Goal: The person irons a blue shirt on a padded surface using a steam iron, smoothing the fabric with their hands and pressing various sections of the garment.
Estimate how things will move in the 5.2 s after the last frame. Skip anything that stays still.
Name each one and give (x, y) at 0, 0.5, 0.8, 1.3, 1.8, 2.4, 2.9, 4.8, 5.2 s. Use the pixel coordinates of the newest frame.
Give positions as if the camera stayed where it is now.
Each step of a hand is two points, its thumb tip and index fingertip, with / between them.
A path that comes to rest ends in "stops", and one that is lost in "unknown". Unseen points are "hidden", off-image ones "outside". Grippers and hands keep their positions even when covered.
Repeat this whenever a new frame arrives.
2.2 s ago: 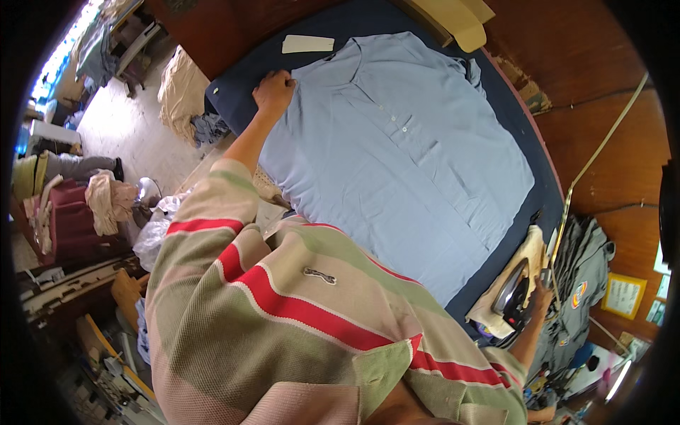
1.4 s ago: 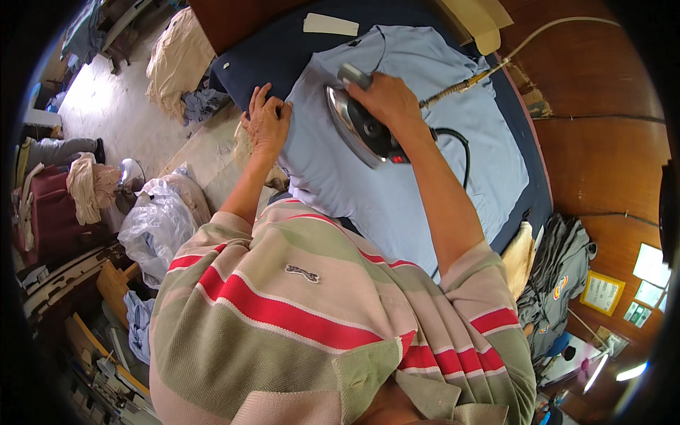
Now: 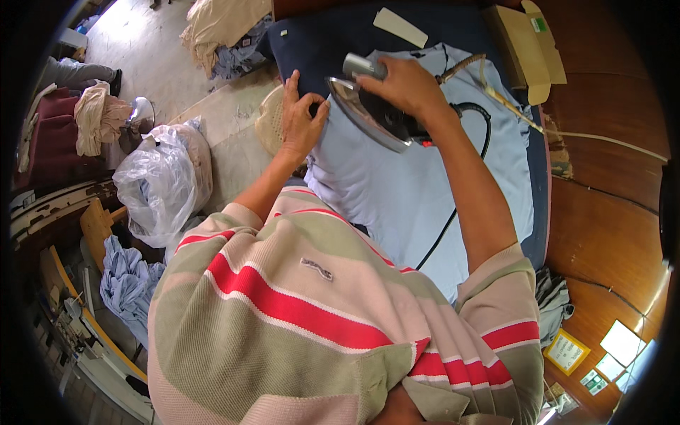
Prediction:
black and steel steam iron: (379, 109) (402, 184) (394, 144) (401, 96) (400, 83) (389, 124) (447, 241) (417, 179) (471, 238)
light blue buttoned shirt: (420, 170) (429, 164) (425, 172) (421, 170) (425, 164) (412, 189) (426, 172) (434, 178) (434, 178)
left hand: (327, 106)/(322, 103) (325, 103)/(320, 100) (322, 102)/(318, 100) (320, 108)/(317, 105) (322, 109)/(320, 107) (320, 102)/(316, 100) (368, 85)/(378, 62) (387, 85)/(399, 67) (430, 115)/(450, 102)
right hand: (361, 75)/(379, 68) (394, 154)/(416, 152) (388, 105)/(412, 112) (392, 51)/(412, 63) (391, 50)/(397, 42) (374, 89)/(398, 92) (453, 217)/(464, 220) (422, 176)/(435, 170) (483, 232)/(490, 229)

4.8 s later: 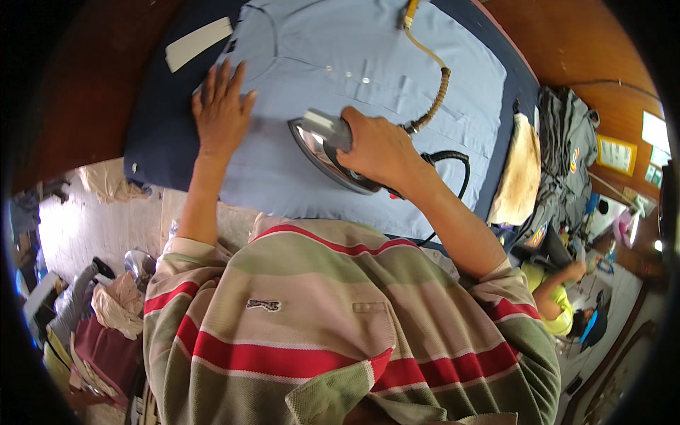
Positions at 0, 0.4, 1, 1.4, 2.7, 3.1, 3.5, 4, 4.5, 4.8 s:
black and steel steam iron: (340, 154) (444, 142) (445, 127) (509, 164) (480, 190) (445, 187) (469, 193) (389, 218) (361, 208) (354, 213)
light blue buttoned shirt: (367, 106) (367, 106) (367, 106) (367, 106) (378, 139) (389, 147) (395, 156) (374, 142) (379, 138) (376, 135)
left hand: (242, 93)/(234, 69) (304, 72)/(309, 42) (286, 69)/(292, 37) (279, 66)/(287, 35) (431, 251)/(450, 242) (437, 254)/(452, 248) (388, 212)/(397, 200) (317, 221)/(318, 215) (302, 218)/(304, 216) (305, 219)/(305, 216)
right hand: (340, 150)/(350, 126) (452, 128)/(458, 117) (451, 109)/(455, 95) (520, 153)/(526, 139) (488, 180)/(491, 159) (447, 170)/(451, 150) (475, 180)/(477, 160) (395, 219)/(387, 193) (347, 197)/(353, 164) (338, 199)/(351, 173)

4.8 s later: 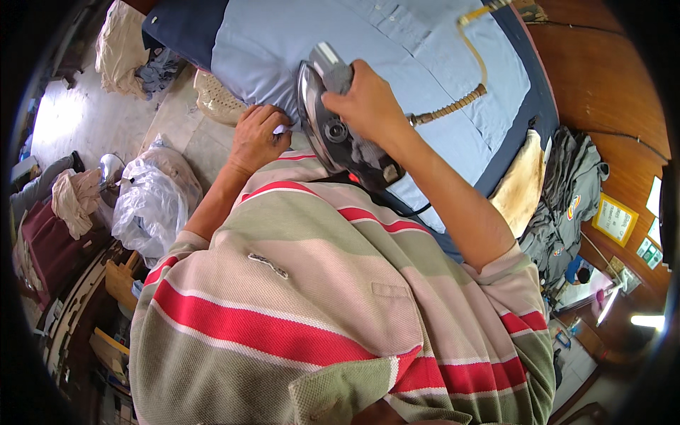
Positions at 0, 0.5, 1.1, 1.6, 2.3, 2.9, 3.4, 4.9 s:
black and steel steam iron: (338, 122) (332, 95) (402, 106) (414, 104) (375, 119) (333, 104) (424, 96) (410, 75)
light blue buttoned shirt: (388, 64) (396, 62) (352, 60) (363, 67) (380, 52) (388, 52) (365, 63) (366, 38)
left hand: (284, 128)/(285, 122) (228, 38)/(214, 27) outside (340, 68)/(358, 52) (273, 89)/(282, 72) (248, 83)/(253, 72) (322, 48)/(330, 37) outside
right hand: (327, 94)/(350, 83) (324, 62)/(345, 58) (401, 80)/(409, 64) (411, 83)/(414, 65) (374, 111)/(367, 84) (319, 93)/(315, 64) (423, 72)/(426, 58) (411, 53)/(411, 41)

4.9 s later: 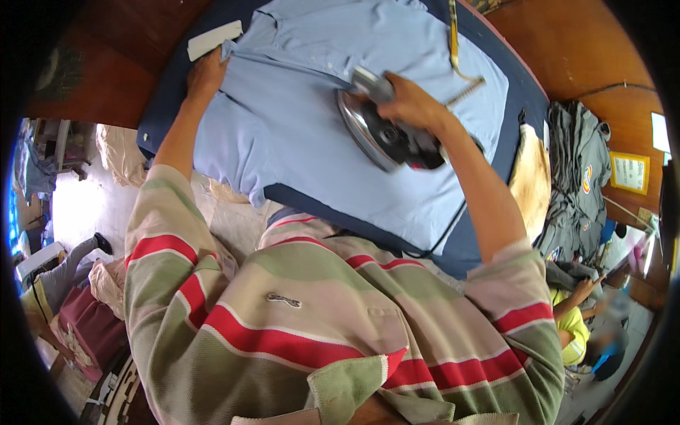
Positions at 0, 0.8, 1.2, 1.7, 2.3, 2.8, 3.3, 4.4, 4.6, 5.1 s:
black and steel steam iron: (387, 130) (475, 183) (445, 190) (384, 206) (369, 206) (360, 209) (349, 199) (464, 214) (467, 222) (464, 248)
light blue buttoned shirt: (340, 96) (370, 137) (366, 142) (399, 127) (403, 108) (383, 122) (399, 131) (395, 171) stops
left hand: (224, 55)/(215, 42) (419, 247)/(438, 229) (427, 251)/(439, 239) (430, 247)/(442, 237) (433, 254)/(445, 245) (258, 178)/(259, 167) (255, 176)/(255, 168) (348, 182)/(339, 155) stops
right hand: (380, 110)/(378, 94) (477, 167)/(472, 147) (436, 173)/(425, 147) (355, 189)/(353, 165) (344, 193)/(334, 164) (337, 197)/(327, 164) (323, 189)/(317, 158) (467, 195)/(470, 178) (471, 212)/(471, 195) (478, 263)/(467, 247)

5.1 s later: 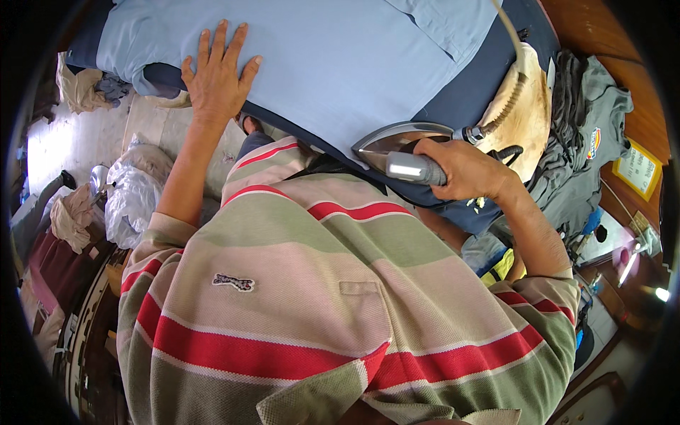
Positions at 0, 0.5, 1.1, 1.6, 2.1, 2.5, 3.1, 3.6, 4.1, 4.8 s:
black and steel steam iron: (414, 159) (403, 163) (339, 48) (301, 89) (342, 67) (460, 108) (523, 126) stops
light blue buttoned shirt: (313, 42) (313, 42) (297, 44) (348, 25) (298, 40) (309, 13) (323, 6) (317, 6) (299, 7) (299, 7)
left hand: (254, 57)/(244, 25) (252, 61)/(240, 26) (378, 179)/(398, 164) (379, 178)/(397, 164) (377, 179)/(397, 165) (363, 173)/(387, 164) (414, 180)/(425, 173) (133, 47)/(121, 51) (114, 45)/(104, 35) outside
right hand: (434, 185)/(418, 157) (433, 189)/(411, 161) (315, 14)/(318, 2) (259, 61)/(275, 33) (316, 37)/(318, 7) (468, 84)/(468, 66) (541, 114)/(542, 107) (430, 133)/(444, 134) (442, 152)/(457, 151) (439, 64)/(459, 51)

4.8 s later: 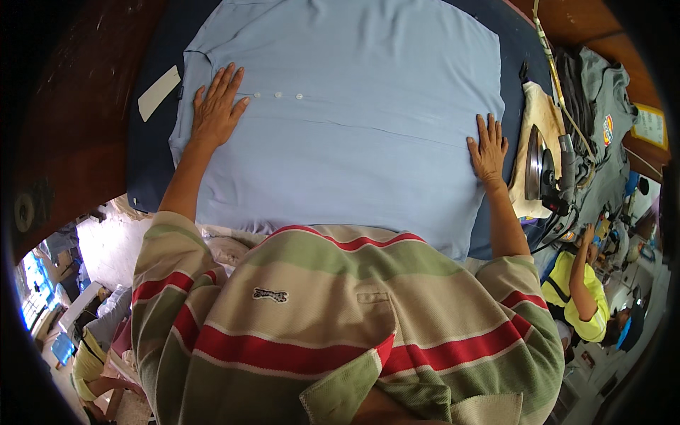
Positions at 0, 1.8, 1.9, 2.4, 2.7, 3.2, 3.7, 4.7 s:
left hand: (244, 98)/(240, 70) (297, 119)/(305, 114) (294, 122)/(305, 115) (292, 142)/(298, 123) (254, 111)/(252, 89) (246, 110)/(239, 80) (285, 107)/(283, 76) (293, 121)/(307, 88)
right hand: (467, 138)/(479, 116) (352, 122)/(343, 119) (355, 126)/(343, 123) (352, 143)/(343, 126) stops

